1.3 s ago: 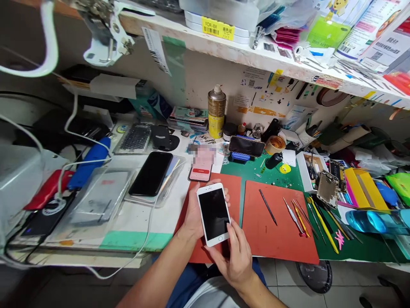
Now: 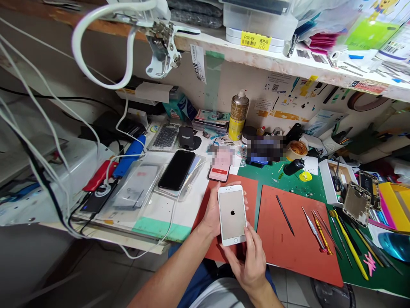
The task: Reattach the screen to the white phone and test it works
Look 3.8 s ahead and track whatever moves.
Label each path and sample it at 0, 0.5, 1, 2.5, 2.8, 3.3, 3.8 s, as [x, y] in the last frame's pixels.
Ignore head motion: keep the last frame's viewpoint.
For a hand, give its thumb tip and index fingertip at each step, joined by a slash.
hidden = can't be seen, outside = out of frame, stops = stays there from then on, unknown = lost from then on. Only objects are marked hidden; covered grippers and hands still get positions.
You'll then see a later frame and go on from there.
black spudger stick: [285, 215] [285, 215] [285, 215] [301, 206] [302, 213] stops
right hand: [227, 244]/[247, 228] [227, 242]/[248, 228] [227, 242]/[248, 228] [311, 223]/[305, 217] [330, 223]/[324, 213] [332, 198]/[328, 201] [321, 201]/[327, 198]

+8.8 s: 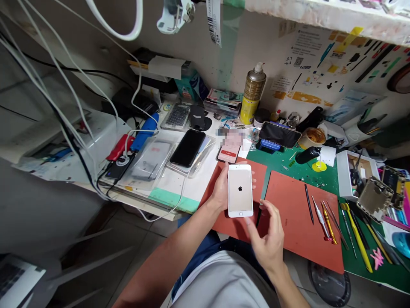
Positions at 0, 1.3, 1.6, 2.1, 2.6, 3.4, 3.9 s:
white smartphone: [240, 190] [239, 192] [239, 192] [239, 191] [242, 192] [248, 193] [251, 191]
left hand: [229, 161]/[248, 163] [231, 163]/[248, 165] [231, 163]/[248, 165] [232, 163]/[248, 165] [235, 163]/[245, 164] [252, 171]/[258, 168] [175, 246]/[177, 242]
right hand: [249, 218]/[262, 201] [231, 217]/[252, 203] [232, 216]/[252, 202] [232, 216]/[253, 202] [236, 216]/[251, 207] [240, 212]/[257, 202] [238, 250]/[234, 244]

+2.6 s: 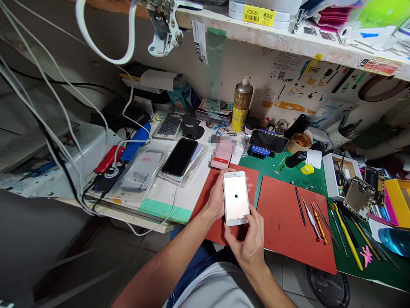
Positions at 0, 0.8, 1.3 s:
white smartphone: [236, 198] [242, 199] [245, 197]
left hand: [226, 170]/[236, 171] [243, 177]/[250, 174] [168, 261]/[169, 257]
right hand: [230, 224]/[244, 214] [233, 219]/[250, 208] [234, 259]/[230, 253]

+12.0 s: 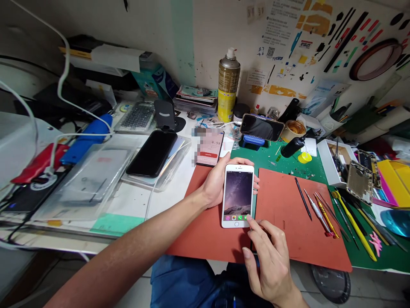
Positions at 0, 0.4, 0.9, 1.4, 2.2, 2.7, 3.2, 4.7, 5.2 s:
right hand: [251, 249]/[247, 233] [244, 249]/[238, 234] [246, 224]/[243, 209] [244, 227]/[240, 212] [253, 245]/[247, 231] [247, 251]/[240, 235] [231, 249]/[227, 231] [238, 215]/[243, 202] [245, 207]/[246, 194]

